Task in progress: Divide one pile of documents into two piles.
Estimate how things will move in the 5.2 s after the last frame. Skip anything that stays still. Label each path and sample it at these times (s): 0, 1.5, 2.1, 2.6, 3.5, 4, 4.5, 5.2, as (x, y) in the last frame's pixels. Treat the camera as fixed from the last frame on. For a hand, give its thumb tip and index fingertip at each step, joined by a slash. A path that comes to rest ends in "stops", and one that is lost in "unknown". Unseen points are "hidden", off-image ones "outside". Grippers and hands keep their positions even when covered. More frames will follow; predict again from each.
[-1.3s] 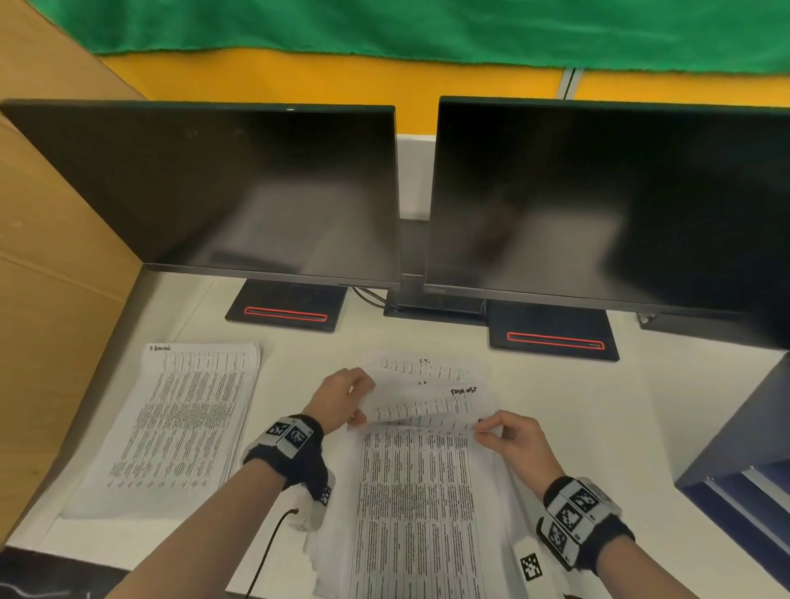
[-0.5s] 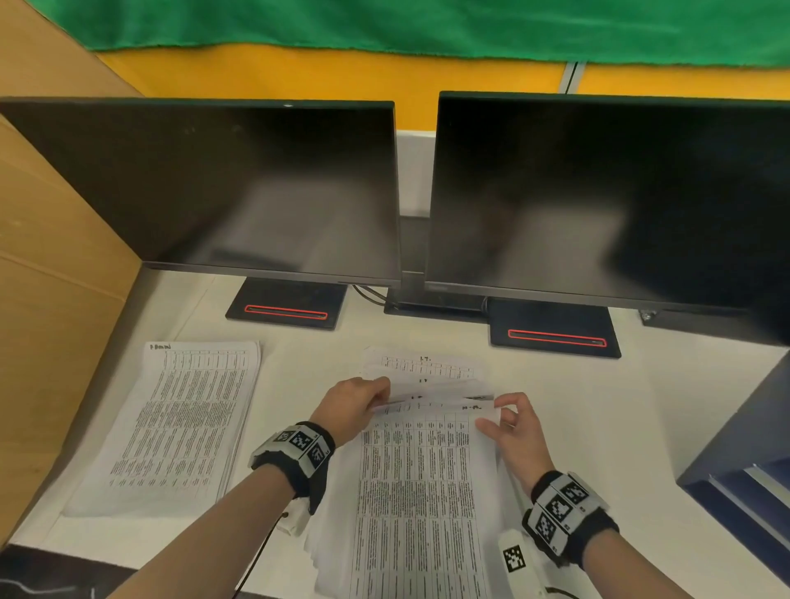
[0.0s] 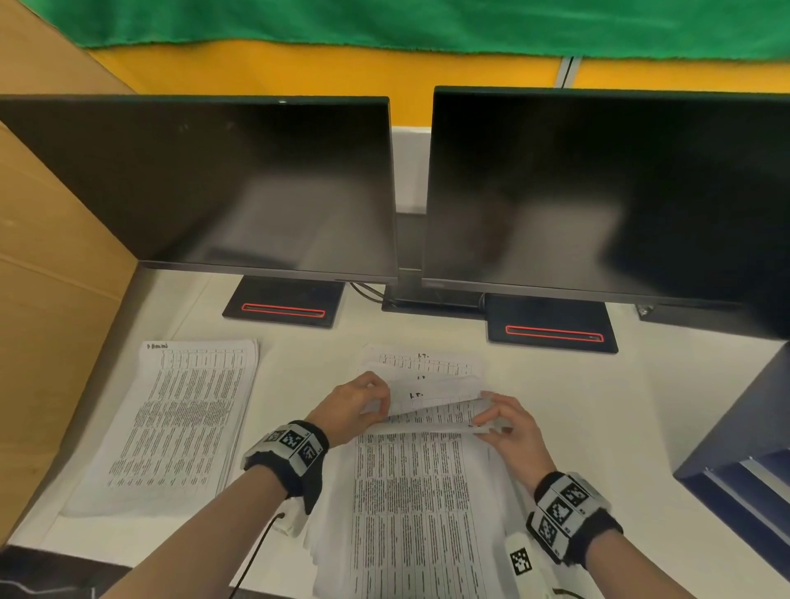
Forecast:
left hand: (386, 416)/(383, 416) (387, 389)/(379, 391) (395, 396)/(394, 406) (378, 379)/(389, 367) (371, 382)/(378, 387) (365, 364)/(366, 370) (387, 394)/(381, 394) (393, 387)/(398, 377)
right hand: (475, 436)/(475, 428) (471, 429)/(472, 425) (473, 429)/(472, 425) (474, 411)/(473, 407) (479, 396)/(472, 411) (470, 433)/(462, 422) (464, 426)/(469, 413) (469, 433)/(465, 421)

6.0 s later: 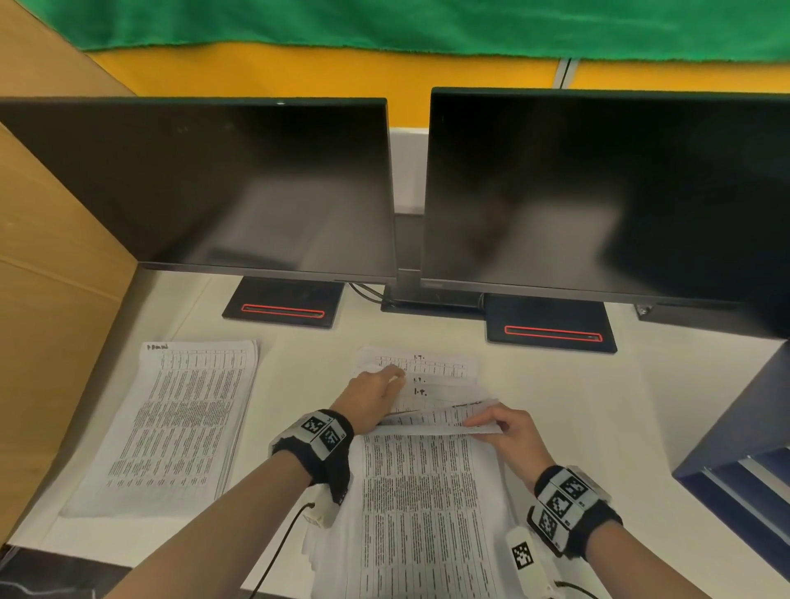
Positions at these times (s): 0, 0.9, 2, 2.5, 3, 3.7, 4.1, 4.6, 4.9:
paper stack marked I.T.: (417, 482) (418, 482) (424, 526) (420, 481) stops
printed sheet: hidden hidden (361, 387) (429, 488) (435, 508) (430, 507) stops
left hand: (400, 379)/(403, 379) (391, 388)/(386, 386) (289, 306)/(294, 315) (391, 386)/(388, 403) (385, 399)/(390, 379) (393, 406)/(398, 413) (378, 384)/(385, 374) (394, 404)/(395, 410) (381, 373)/(386, 368)
right hand: (468, 434)/(466, 426) (471, 436)/(468, 424) (473, 400)/(463, 401) (465, 420)/(462, 415) (467, 446)/(461, 438) (470, 433)/(469, 417) (471, 438)/(466, 426) (472, 431)/(469, 416) (470, 435)/(466, 424)

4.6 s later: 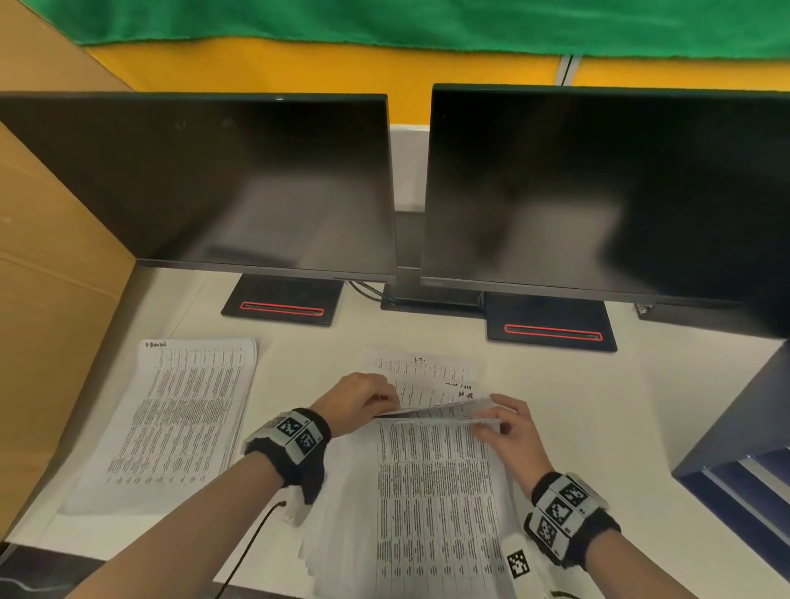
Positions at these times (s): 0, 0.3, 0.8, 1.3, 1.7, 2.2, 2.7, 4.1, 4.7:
paper stack marked I.T.: (420, 484) (418, 484) (419, 482) (416, 483) (416, 504) (414, 482) (417, 483) (443, 456) (443, 456)
paper stack marked H.R.: hidden hidden hidden (342, 308) (404, 457) (414, 499) (416, 503) (441, 409) (518, 312)
left hand: (393, 402)/(395, 409) (381, 371)/(386, 366) (379, 375)/(378, 371) (259, 230)/(265, 234) (354, 359)/(359, 365) (350, 356)/(352, 369) (388, 382)/(381, 391) (366, 312)/(379, 310) (458, 298)/(449, 281)
right hand: (471, 430)/(469, 415) (470, 433)/(466, 423) (469, 429)/(466, 421) (467, 414)/(457, 404) (467, 401)/(455, 402) (465, 431)/(457, 420) (471, 436)/(460, 422) (516, 363)/(502, 354) (564, 302)/(576, 290)

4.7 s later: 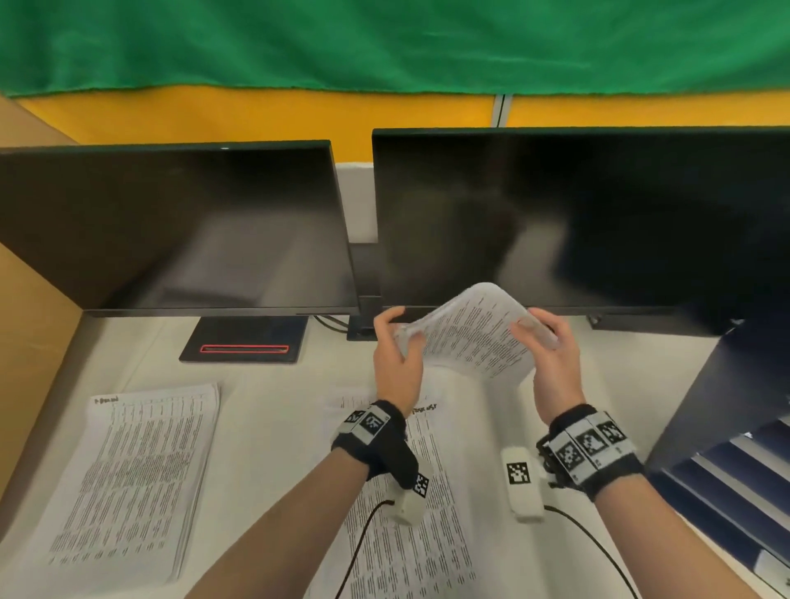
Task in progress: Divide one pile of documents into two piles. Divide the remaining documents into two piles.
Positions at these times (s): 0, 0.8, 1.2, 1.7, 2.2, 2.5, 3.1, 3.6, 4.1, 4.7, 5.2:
paper stack marked I.T.: (413, 519) (413, 519) (413, 519) (383, 503) (422, 488) (447, 481) (426, 496) (432, 495) (429, 518) (422, 514) (419, 514)
paper stack marked Admin: (127, 484) (127, 484) (127, 484) (127, 484) (78, 499) (84, 488) (106, 481) stops
paper stack marked H.R.: (473, 336) (457, 303) (437, 288) (240, 448) (260, 467) (243, 490) (239, 479) stops
printed sheet marked Task List: hidden hidden hidden (393, 500) (440, 486) (460, 481) (433, 493) (436, 491) (434, 525) (428, 522) (426, 525)
left hand: (417, 326)/(407, 310) (413, 330)/(399, 322) (355, 307)/(357, 305) (172, 484)/(172, 472) (201, 497)/(194, 482) (174, 516)/(167, 500) (394, 412)/(398, 385) (411, 402)/(408, 407) (370, 391)/(374, 393) (389, 426)/(383, 420) (387, 439)/(400, 437)
right hand: (515, 323)/(526, 310) (493, 335)/(498, 322) (473, 335)/(483, 323) (414, 439)/(446, 405) (487, 416)/(477, 406) (501, 417)/(492, 407) (473, 427)/(477, 412) (473, 405)/(482, 408) (479, 440)/(472, 439) (466, 434)/(460, 428) (464, 444)/(465, 434)

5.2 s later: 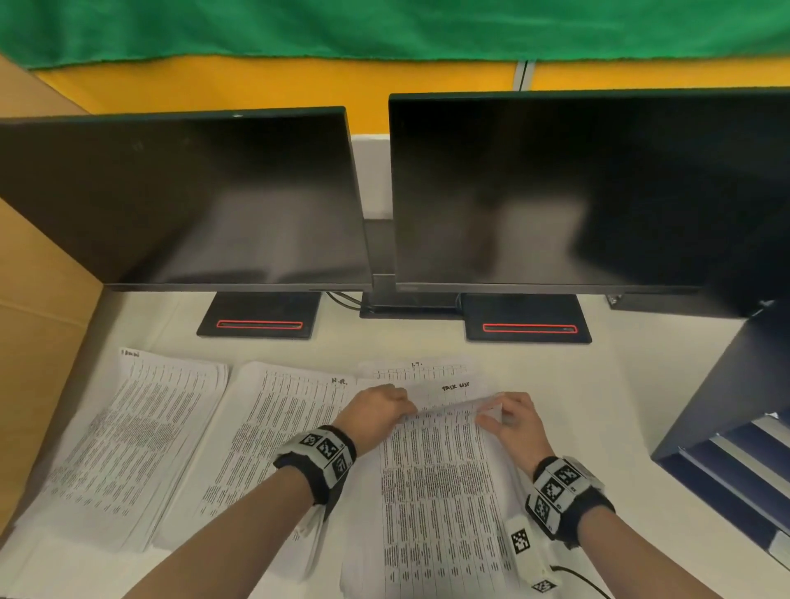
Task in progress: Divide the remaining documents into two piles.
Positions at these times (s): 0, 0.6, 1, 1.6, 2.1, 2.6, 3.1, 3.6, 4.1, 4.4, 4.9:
printed sheet marked Task List: (438, 497) (458, 485) (557, 479) (617, 470) (595, 452) (595, 452) (595, 452) (595, 452) hidden hidden hidden
printed sheet marked Task List: hidden hidden hidden hidden hidden hidden (450, 399) (452, 396) (543, 457) (566, 464) (589, 439)
left hand: (400, 414)/(413, 412) (390, 399)/(393, 397) (389, 393)/(393, 394) (394, 391)/(400, 391) (398, 376)/(401, 385) (413, 392)/(405, 392) (413, 399)/(413, 387) (403, 412)/(407, 402) (401, 409)/(407, 402) (404, 408)/(411, 397) (401, 407)/(403, 400)
right hand: (477, 420)/(478, 411) (501, 406)/(498, 404) (570, 397)/(592, 361) (507, 408)/(524, 381) (470, 412)/(469, 418) (471, 409)/(471, 403) (481, 402)/(489, 396) (498, 381)/(500, 386) (578, 401)/(595, 391) (616, 406)/(646, 388) (475, 395)/(480, 397)

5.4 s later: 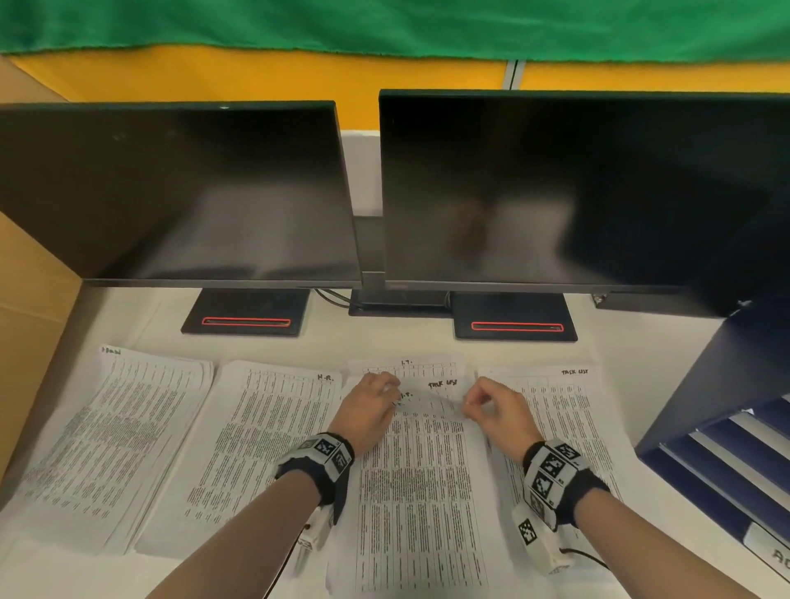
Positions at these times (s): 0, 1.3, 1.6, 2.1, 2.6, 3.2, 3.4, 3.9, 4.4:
printed sheet marked Task List: (434, 395) (438, 412) (476, 426) (542, 439) (532, 416) (556, 438) (557, 456) (550, 466) (571, 449)
left hand: (393, 405)/(398, 399) (379, 416)/(393, 413) (380, 407)/(396, 411) (391, 404)/(403, 409) (387, 404)/(399, 409) (386, 405)/(397, 411) (387, 403)/(397, 411) (390, 403)/(398, 409) (393, 400)/(400, 405)
right hand: (462, 407)/(468, 408) (455, 444)/(463, 404) (522, 410)/(512, 401) (592, 392)/(596, 392) (581, 360)/(573, 365) (613, 380)/(613, 379) (597, 399)/(600, 398) (593, 402)/(615, 385) (460, 392)/(474, 394)

